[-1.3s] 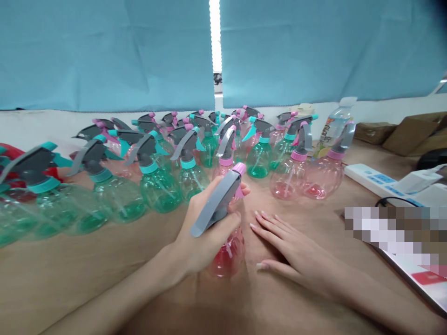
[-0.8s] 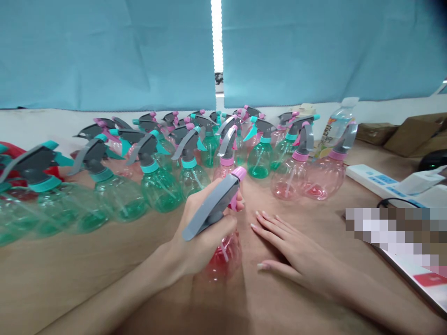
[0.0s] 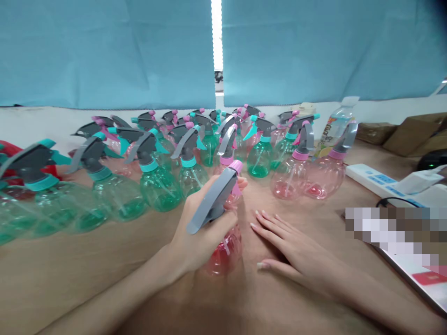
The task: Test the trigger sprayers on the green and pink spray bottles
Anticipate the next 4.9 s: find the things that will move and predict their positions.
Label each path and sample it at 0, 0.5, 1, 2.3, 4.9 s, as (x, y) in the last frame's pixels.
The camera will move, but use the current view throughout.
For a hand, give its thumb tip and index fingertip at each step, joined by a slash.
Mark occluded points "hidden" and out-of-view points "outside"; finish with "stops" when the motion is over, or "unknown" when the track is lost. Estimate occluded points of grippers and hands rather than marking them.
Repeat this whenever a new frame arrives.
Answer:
left hand: (230, 214)/(239, 202) (233, 214)/(243, 201) (233, 215)/(243, 200) (236, 211)/(240, 205) (238, 214)/(251, 188)

